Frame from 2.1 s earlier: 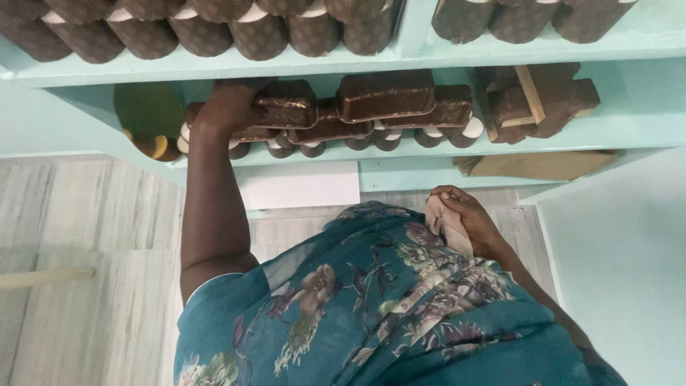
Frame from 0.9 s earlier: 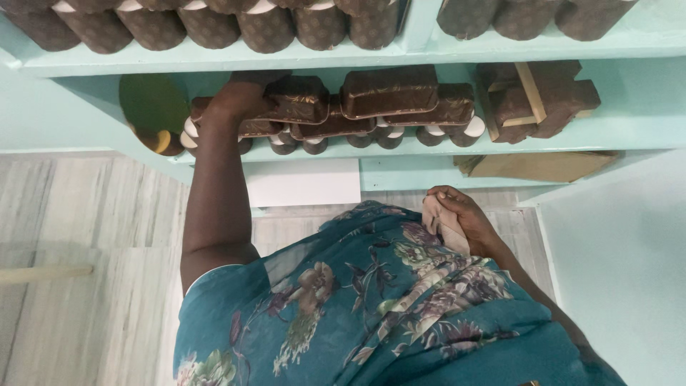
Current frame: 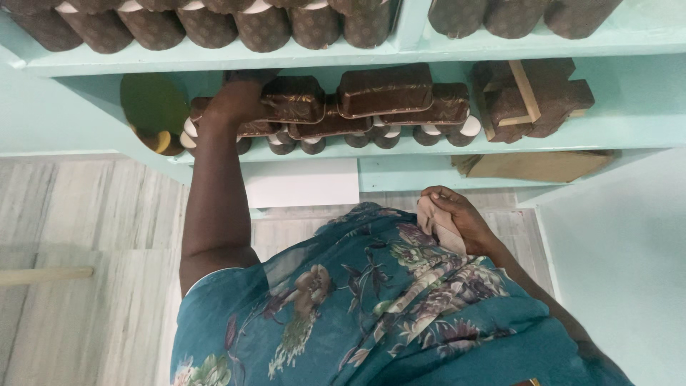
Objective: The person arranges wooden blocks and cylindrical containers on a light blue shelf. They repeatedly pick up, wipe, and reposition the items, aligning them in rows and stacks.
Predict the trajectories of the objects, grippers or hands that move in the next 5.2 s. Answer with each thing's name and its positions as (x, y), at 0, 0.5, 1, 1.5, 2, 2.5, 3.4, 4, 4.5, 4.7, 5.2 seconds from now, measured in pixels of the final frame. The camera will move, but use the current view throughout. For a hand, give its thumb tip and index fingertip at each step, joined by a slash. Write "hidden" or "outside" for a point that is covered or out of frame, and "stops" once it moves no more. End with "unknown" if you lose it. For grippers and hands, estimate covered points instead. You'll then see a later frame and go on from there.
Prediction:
glossy brown loaf mold: (279, 100) (257, 90) stops
brown patterned paper loaf mold with tan rim: (541, 90) (541, 90) (541, 90) (541, 90) (541, 90) (555, 97) (554, 72) (540, 86) (530, 97) (535, 107) (559, 144)
left hand: (273, 118)/(270, 83) (302, 147)/(294, 153) (298, 138)/(290, 145) (299, 137)/(294, 144) (302, 150)/(295, 160) (345, 170)/(338, 178) (412, 212)/(403, 217) (511, 120)/(488, 98) (498, 130)/(481, 112) (502, 134)/(481, 110) (483, 196)/(466, 151)
right hand: (434, 193)/(424, 197) (436, 192)/(425, 196) (432, 191)/(421, 194) (434, 190)/(422, 194) (454, 165)/(438, 179) (530, 135)/(557, 105) (541, 91)/(549, 87) (515, 110)/(521, 95) (502, 140)/(507, 120) (504, 141)/(521, 113) (500, 169)/(485, 170)

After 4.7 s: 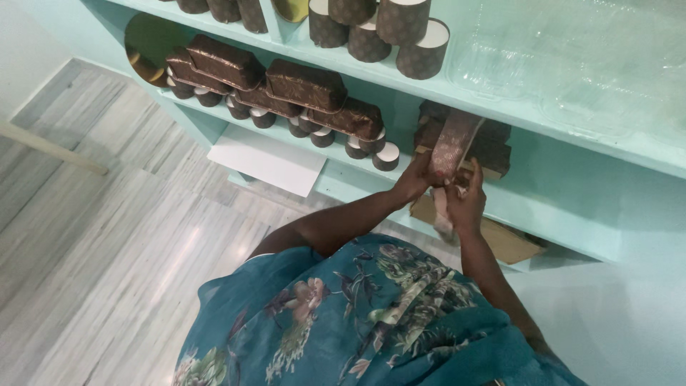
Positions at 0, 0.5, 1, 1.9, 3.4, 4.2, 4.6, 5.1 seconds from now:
brown patterned paper loaf mold with tan rim: (453, 145) (447, 178) (405, 217) (372, 225) (322, 152) (298, 153) (251, 95) (250, 68)
left hand: (447, 172)/(439, 145) (405, 221)/(400, 174) (372, 231)/(373, 201) (367, 235)/(362, 205) (322, 202)/(318, 158) (282, 182)/(283, 144) (229, 120)/(231, 79) (229, 73)/(239, 46)
right hand: (446, 178)/(470, 157) (435, 203)/(425, 202) (508, 186)/(493, 177) (392, 210)/(391, 207) (334, 185)/(340, 157) (324, 215)/(319, 199) (322, 212)/(317, 197) (312, 205)/(312, 190)

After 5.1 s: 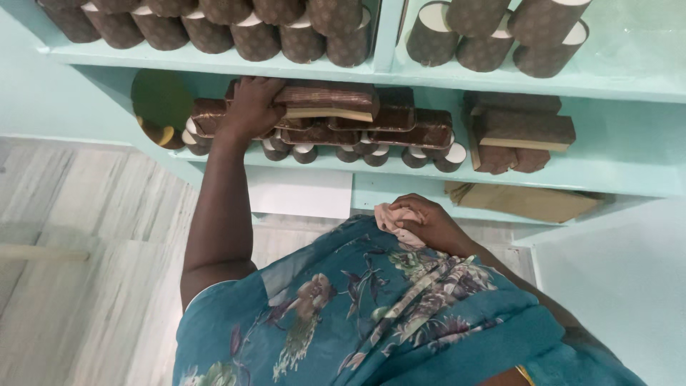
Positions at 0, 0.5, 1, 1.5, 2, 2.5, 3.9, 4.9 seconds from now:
brown patterned paper loaf mold with tan rim: (320, 102) (330, 101) (331, 101) (328, 100) (329, 99) (331, 99) (396, 197) (637, 136)
left hand: (282, 110)/(287, 80) (293, 106)/(293, 90) (293, 111)/(289, 91) (289, 111)/(288, 89) (289, 106)/(288, 84) (292, 107)/(288, 86) (349, 204)/(367, 180) outside
right hand: (398, 225)/(392, 209) (395, 227)/(389, 212) (393, 228)/(387, 213) (393, 230)/(386, 215) (393, 232)/(385, 216) (393, 232)/(386, 217) (453, 188)/(424, 186) (646, 166)/(625, 153)

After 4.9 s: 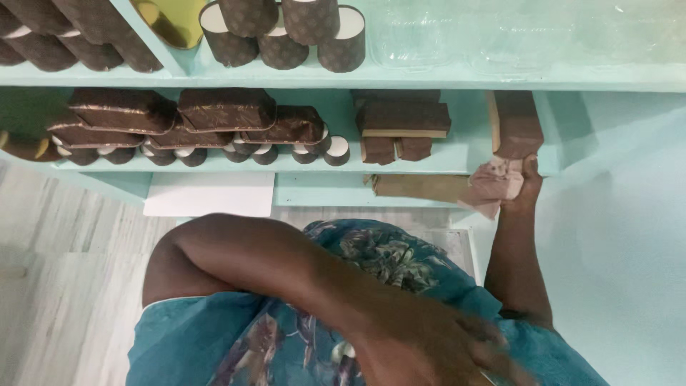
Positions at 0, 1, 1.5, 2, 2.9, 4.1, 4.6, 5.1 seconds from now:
brown patterned paper loaf mold with tan rim: (516, 123) (490, 119) stops
brown patterned paper loaf mold with tan rim: (404, 119) (404, 121) (429, 159) (428, 179) (369, 179) (339, 185) (315, 187) (277, 215)
left hand: outside (484, 384)/outside (394, 191)/(408, 142) (409, 204)/(411, 179) (365, 202)/(360, 162) (339, 201)/(346, 164) (304, 203)/(325, 168) (298, 213)/(319, 200)
right hand: (533, 153)/(518, 139) (446, 129)/(436, 131) (471, 151)/(464, 151) (398, 195)/(396, 184) (383, 176)/(386, 160) (376, 163)/(384, 147) (430, 159)/(437, 140) (351, 204)/(332, 184)

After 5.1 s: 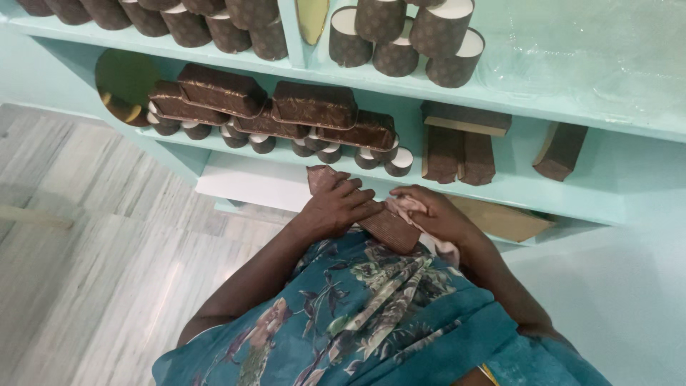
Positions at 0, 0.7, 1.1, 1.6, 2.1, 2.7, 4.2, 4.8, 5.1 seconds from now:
brown patterned paper loaf mold with tan rim: (366, 210) (352, 189) (354, 194) (374, 197) (389, 168) (372, 179) (268, 110) (274, 101) (276, 100)
left hand: (360, 214)/(384, 204) (342, 189)/(364, 172) (346, 194)/(367, 176) (352, 209)/(358, 169) (365, 195)/(357, 156) (350, 197)/(346, 163) (249, 133)/(252, 94) (254, 105)/(247, 101) (255, 104)/(246, 102)
right hand: (410, 213)/(394, 192) (423, 194)/(415, 192) (414, 206)/(401, 205) (439, 194)/(432, 187) (382, 215)/(371, 184) (358, 210)/(354, 185) (365, 221)/(361, 209) (352, 218)/(348, 206) (352, 216)/(346, 204)

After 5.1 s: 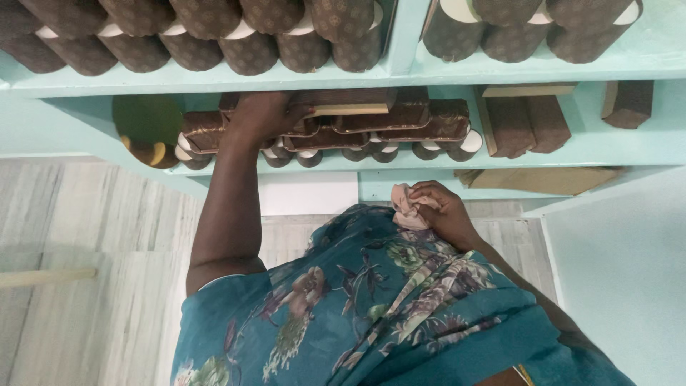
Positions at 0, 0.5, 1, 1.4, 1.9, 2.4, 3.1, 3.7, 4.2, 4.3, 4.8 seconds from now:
brown patterned paper loaf mold with tan rim: (331, 103) (330, 102) (329, 101) (330, 102) (329, 105) (339, 115) (429, 191) (594, 121) (550, 133) (551, 136) (567, 123)
left hand: (312, 111)/(296, 110) (313, 116)/(294, 106) (306, 115)/(296, 88) (311, 115)/(298, 89) (301, 123)/(291, 102) (314, 137)/(314, 98) (383, 212)/(404, 180) (449, 195)/(464, 175) (440, 211)/(441, 197) (443, 213)/(444, 198) (444, 203)/(442, 187)
right hand: (420, 210)/(413, 199) (421, 212)/(413, 200) (419, 212)/(411, 200) (418, 211)/(411, 200) (417, 210)/(409, 200) (429, 207)/(423, 200) (500, 184)/(484, 185) (637, 142)/(612, 134) (569, 132)/(582, 121) (549, 143)/(566, 125) (550, 137)/(562, 130)

